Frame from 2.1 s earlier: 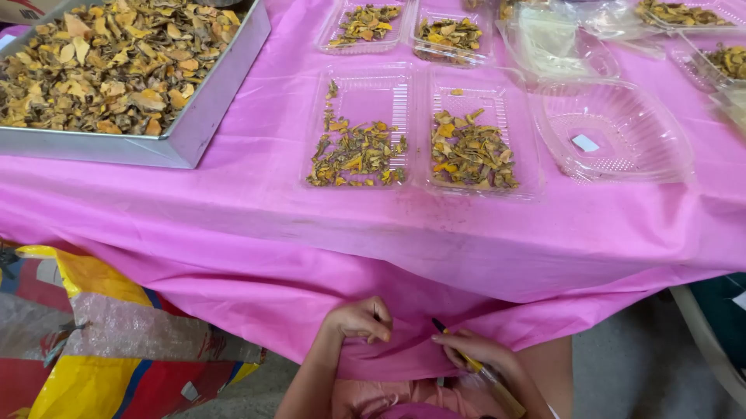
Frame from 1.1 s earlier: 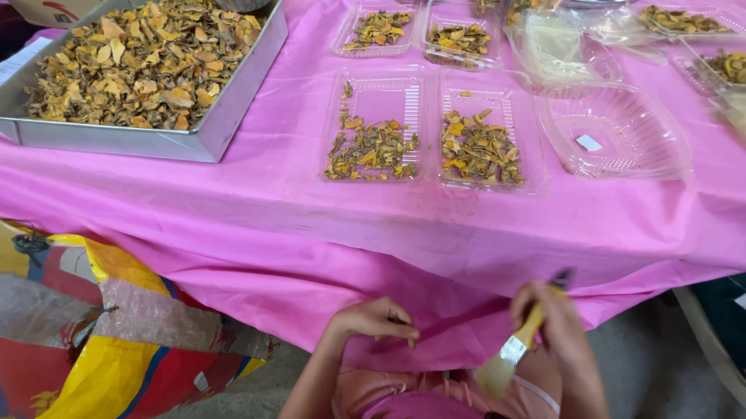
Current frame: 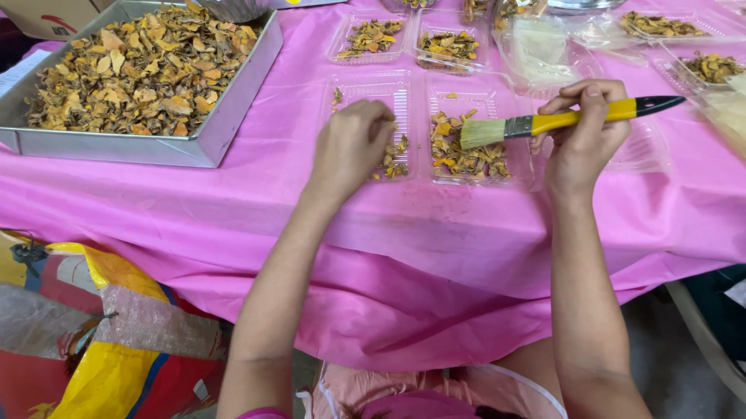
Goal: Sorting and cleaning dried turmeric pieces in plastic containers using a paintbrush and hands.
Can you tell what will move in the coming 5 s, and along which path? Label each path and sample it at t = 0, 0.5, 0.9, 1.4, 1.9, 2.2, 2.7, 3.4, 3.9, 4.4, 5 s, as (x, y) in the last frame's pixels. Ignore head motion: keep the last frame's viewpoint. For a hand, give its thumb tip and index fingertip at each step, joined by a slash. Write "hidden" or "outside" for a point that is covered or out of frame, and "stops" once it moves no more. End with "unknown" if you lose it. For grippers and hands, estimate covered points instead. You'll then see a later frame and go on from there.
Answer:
yellow-handled paintbrush: (565, 120) (564, 121) (562, 94) (552, 103) (546, 110) (553, 112) (556, 106) (551, 115) (552, 121) (554, 114) (567, 113)
slender dried turmeric piece: hidden (483, 106) (488, 84) (475, 87) (468, 91) (465, 93) (466, 92) (465, 97) (463, 102) (464, 103) (466, 88)
left hand: (385, 130)/(387, 128) (481, 113)/(485, 105) (481, 91)/(488, 80) (469, 94)/(475, 84) (462, 107)/(467, 97) (459, 105)/(464, 95) (458, 105)/(466, 85) (459, 95)/(463, 81) (457, 96)/(459, 82) (463, 100)/(465, 86) (469, 98)/(467, 88)
right hand: (593, 86)/(574, 96) (602, 90)/(578, 95) (597, 58)/(569, 62) (593, 70)/(557, 79) (588, 87)/(558, 86) (602, 95)/(569, 90) (602, 86)/(566, 95) (595, 87)/(555, 108) (594, 88)/(555, 112) (598, 87)/(561, 106) (616, 89)/(577, 106)

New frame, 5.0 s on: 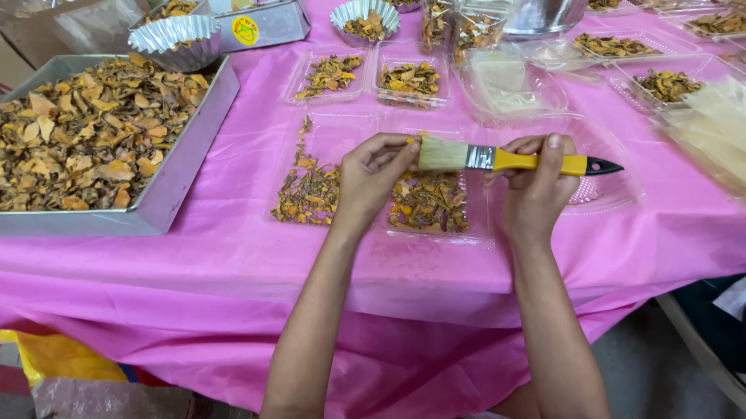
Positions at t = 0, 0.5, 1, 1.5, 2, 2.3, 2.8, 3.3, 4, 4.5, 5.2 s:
yellow-handled paintbrush: (519, 161) (528, 173) (536, 177) (541, 177) (536, 171) (536, 174) (533, 175) (540, 173) (546, 185) (538, 190) (532, 191)
slender dried turmeric piece: (415, 140) (433, 152) (436, 153) (438, 154) (432, 153) (437, 151) (435, 151) (439, 151) (436, 154) (437, 161) (437, 161)
left hand: (418, 150)/(416, 138) (430, 158)/(431, 144) (429, 167)/(430, 157) (432, 172)/(436, 152) (423, 163)/(430, 146) (426, 173)/(436, 151) (422, 169)/(430, 148) (431, 173)/(442, 160) (424, 154)/(426, 176) (323, 163)/(322, 160) (341, 170)/(332, 168)
right hand: (562, 137)/(527, 152) (565, 147)/(539, 166) (579, 155)/(548, 170) (585, 153)/(546, 174) (577, 153)/(547, 166) (576, 152)/(548, 167) (570, 150)/(542, 165) (582, 151)/(554, 167) (591, 164)/(562, 184) (579, 166)/(550, 185) (565, 163)/(533, 183)

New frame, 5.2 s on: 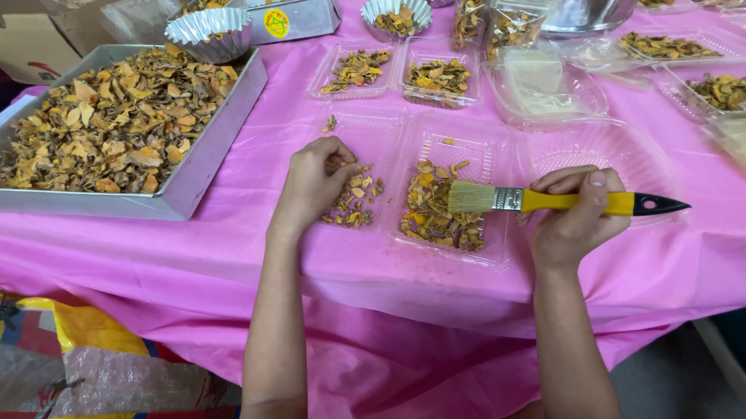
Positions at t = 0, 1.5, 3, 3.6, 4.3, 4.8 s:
yellow-handled paintbrush: (559, 201) (554, 199) (574, 193) (571, 193) (562, 197) (560, 198)
small dried turmeric piece: hidden (442, 170) (458, 174) (454, 170) (448, 177) (446, 172)
left hand: (361, 168)/(352, 165) (437, 173)/(449, 165) (452, 184)/(458, 168) (442, 174)/(453, 167) (433, 179)/(453, 171) (438, 175)/(449, 168)
right hand: (598, 174)/(561, 193) (597, 177)/(562, 194) (627, 175)/(594, 189) (626, 173)/(591, 188) (607, 173)/(574, 191) (603, 173)/(569, 190)

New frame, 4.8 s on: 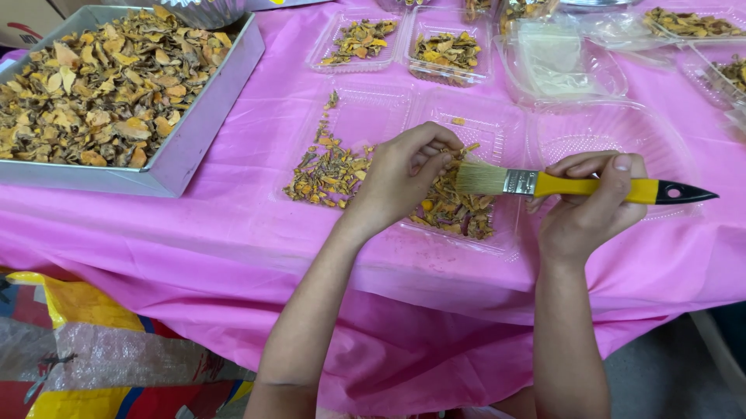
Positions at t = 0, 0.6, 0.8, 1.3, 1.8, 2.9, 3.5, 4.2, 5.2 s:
yellow-handled paintbrush: (576, 186) (581, 186) (582, 186) (583, 185) (572, 176) (555, 195) (594, 200) (590, 201) (569, 183)
left hand: (446, 157)/(458, 150) (431, 158)/(467, 160) (440, 157)/(466, 156) (453, 156)/(464, 138) (447, 153)/(451, 141) (437, 160)/(457, 138) (331, 145)/(337, 133) (362, 153)/(358, 156) (441, 159)/(443, 161)
right hand: (626, 160)/(586, 178) (636, 164)/(599, 180) (639, 164)/(595, 179) (645, 165)/(599, 180) (623, 160)/(591, 167) (595, 166)/(554, 188) (660, 185)/(608, 196) (658, 185)/(607, 197) (622, 166)/(593, 180)

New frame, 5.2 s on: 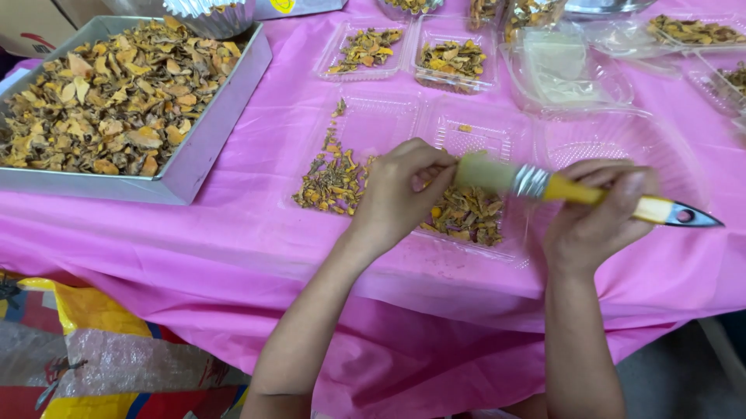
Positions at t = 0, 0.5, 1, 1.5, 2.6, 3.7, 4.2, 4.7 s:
yellow-handled paintbrush: (580, 193) (588, 184) (583, 187) (577, 188) (568, 202) stops
small dried turmeric piece: hidden hidden hidden hidden (382, 163) (453, 162) stops
left hand: (451, 169)/(453, 170) (455, 171)/(459, 170) (458, 161)/(453, 184) (456, 159)/(450, 184) (382, 168)/(375, 165) (449, 171)/(454, 162) (450, 173)/(454, 164) (445, 176)/(458, 159)
right hand: (634, 176)/(604, 190) (642, 166)/(605, 182) (641, 167)/(599, 181) (631, 164)/(595, 183) (613, 175)/(579, 194) (616, 181)/(586, 196) (620, 178)/(595, 187) (612, 175)/(587, 193)

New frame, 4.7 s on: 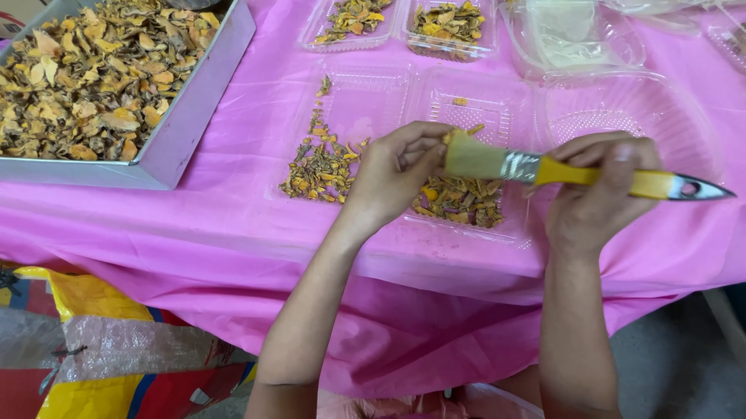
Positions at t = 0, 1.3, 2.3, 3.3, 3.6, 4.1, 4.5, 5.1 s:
yellow-handled paintbrush: (579, 175) (600, 179) (587, 189) (579, 191) (579, 192) (578, 194) (568, 201) (569, 202)
left hand: (441, 152)/(455, 132) (464, 164)/(478, 127) (348, 166)/(370, 160) (324, 175)/(354, 173) (349, 160)/(357, 159) (347, 155)/(359, 151) (352, 157)/(360, 152) (341, 154)/(355, 152)
right hand: (624, 146)/(596, 166) (666, 164)/(628, 172) (634, 165)/(599, 177) (627, 165)/(592, 177) (625, 163)/(591, 179) (619, 164)/(586, 180) (603, 175)/(577, 191) (605, 174)/(580, 190)

